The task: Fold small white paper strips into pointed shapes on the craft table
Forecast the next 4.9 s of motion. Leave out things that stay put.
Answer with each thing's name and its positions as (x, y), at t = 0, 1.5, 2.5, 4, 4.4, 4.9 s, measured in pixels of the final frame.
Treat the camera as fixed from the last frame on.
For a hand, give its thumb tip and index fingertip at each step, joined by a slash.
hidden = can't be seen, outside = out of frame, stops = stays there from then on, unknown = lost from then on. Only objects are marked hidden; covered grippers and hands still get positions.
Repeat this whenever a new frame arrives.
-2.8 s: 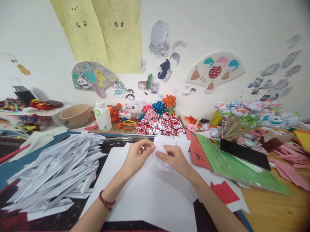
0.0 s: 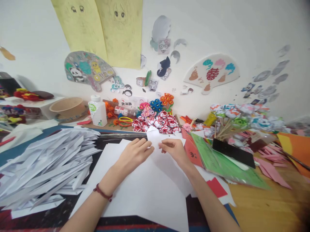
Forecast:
small white paper strip: (155, 139) (159, 137) (159, 138) (160, 138) (157, 147) (154, 154)
left hand: (151, 150)/(153, 150) (153, 143)/(151, 147) (154, 145)/(151, 150) (154, 144)/(154, 148) (150, 146)/(149, 150) (149, 151)/(145, 153)
right hand: (160, 144)/(160, 148) (156, 147)/(154, 143) (157, 147)/(154, 147) (158, 145)/(158, 147) (163, 141)/(160, 142) (160, 150)/(161, 153)

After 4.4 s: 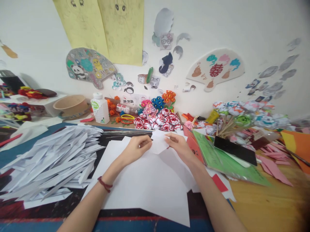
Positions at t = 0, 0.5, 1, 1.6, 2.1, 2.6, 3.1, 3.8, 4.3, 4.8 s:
small white paper strip: (159, 144) (155, 151) (154, 156) (155, 156) stops
left hand: (152, 143)/(151, 147) (151, 148)/(147, 150) (147, 154)/(147, 155) (149, 153)/(151, 153) (149, 153)/(153, 154) (149, 155)/(153, 155) (148, 154)/(151, 152) (147, 154)/(150, 153) (147, 154)/(152, 153) (146, 154)/(153, 155)
right hand: (164, 139)/(162, 140) (162, 147)/(163, 149) (160, 156)/(161, 157) (162, 155)/(159, 151) (162, 155)/(158, 153) (162, 154)/(159, 155) (164, 153)/(159, 152) (164, 153)/(158, 153) (163, 154)/(159, 154) (164, 155)/(160, 157)

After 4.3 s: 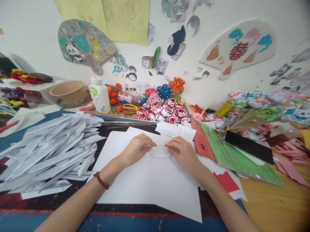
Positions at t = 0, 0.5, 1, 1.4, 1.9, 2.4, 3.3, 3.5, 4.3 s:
small white paper strip: (160, 151) (161, 152) (161, 153) (161, 154) (161, 154) (161, 154) (161, 151) (162, 155) (164, 141)
left hand: (152, 147)/(158, 146) (151, 148)/(159, 149) (154, 152)/(159, 150) (156, 154)/(157, 152) (154, 153)/(158, 150) (148, 151)/(158, 149) (156, 149)/(155, 148) (157, 149)/(156, 150) (161, 142)/(160, 146)
right hand: (169, 148)/(165, 148) (170, 149)/(165, 151) (169, 150)/(164, 150) (167, 151)/(168, 154) (172, 153)/(165, 153) (172, 151)/(167, 149) (168, 152)/(168, 151) (167, 152)/(168, 153) (167, 139)/(166, 143)

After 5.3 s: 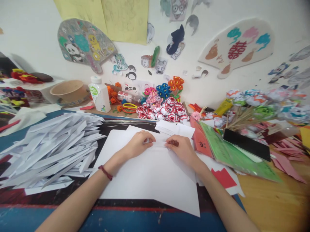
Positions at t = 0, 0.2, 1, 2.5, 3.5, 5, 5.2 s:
left hand: (152, 143)/(155, 143) (153, 143)/(156, 143) (155, 148)/(158, 146) (154, 147)/(156, 146) (156, 147)/(155, 144) (155, 149)/(152, 150) (158, 146)/(158, 147)
right hand: (166, 144)/(166, 144) (167, 145)/(165, 144) (167, 147)/(162, 146) (166, 148)/(161, 150) (165, 147)/(164, 147) (169, 149)/(167, 151) (169, 148)/(166, 149)

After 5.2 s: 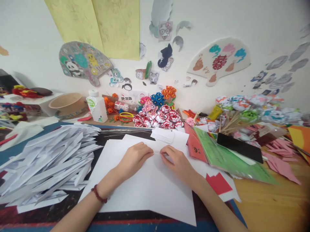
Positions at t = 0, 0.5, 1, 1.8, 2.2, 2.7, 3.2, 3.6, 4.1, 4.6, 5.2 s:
small white paper strip: (163, 135) (163, 135) (163, 135) (163, 135) (163, 135) (161, 135) (160, 134) (155, 133) (153, 134) (154, 142) (155, 139)
left hand: (152, 154)/(153, 155) (154, 156)/(153, 160) (145, 153)/(143, 159) (32, 147)/(30, 150) (134, 151)/(134, 154) (151, 145)/(152, 147) (148, 147)/(151, 148) (155, 138)/(154, 131) (155, 135)/(157, 131) (151, 134)/(153, 138) (149, 135)/(148, 134)
right hand: (163, 155)/(160, 156) (160, 152)/(160, 163) (163, 149)/(159, 152) (158, 157)/(152, 154) (167, 147)/(165, 138) (167, 141)/(166, 135) (166, 133)/(164, 134) (160, 134)/(158, 134) (155, 139)/(154, 137) (158, 137)/(159, 133) (161, 136)/(160, 137)

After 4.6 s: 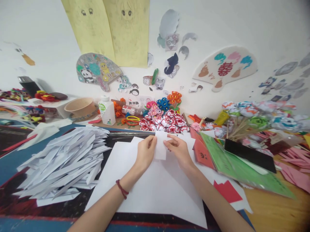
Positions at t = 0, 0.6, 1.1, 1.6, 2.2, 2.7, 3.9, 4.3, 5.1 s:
small white paper strip: (161, 146) (162, 142) (164, 139) (165, 143) (165, 144) (166, 146) (163, 150) (164, 150) (167, 146)
left hand: (158, 138)/(160, 142) (156, 138)/(155, 137) (167, 145)/(167, 137) unknown
right hand: (165, 140)/(166, 137) (168, 139)/(167, 141) (166, 141)/(165, 141) (167, 140)/(168, 139) (168, 139)/(168, 140) (169, 139)/(169, 142) (165, 144)/(165, 148) (165, 143)/(166, 148) (171, 138)/(171, 143)

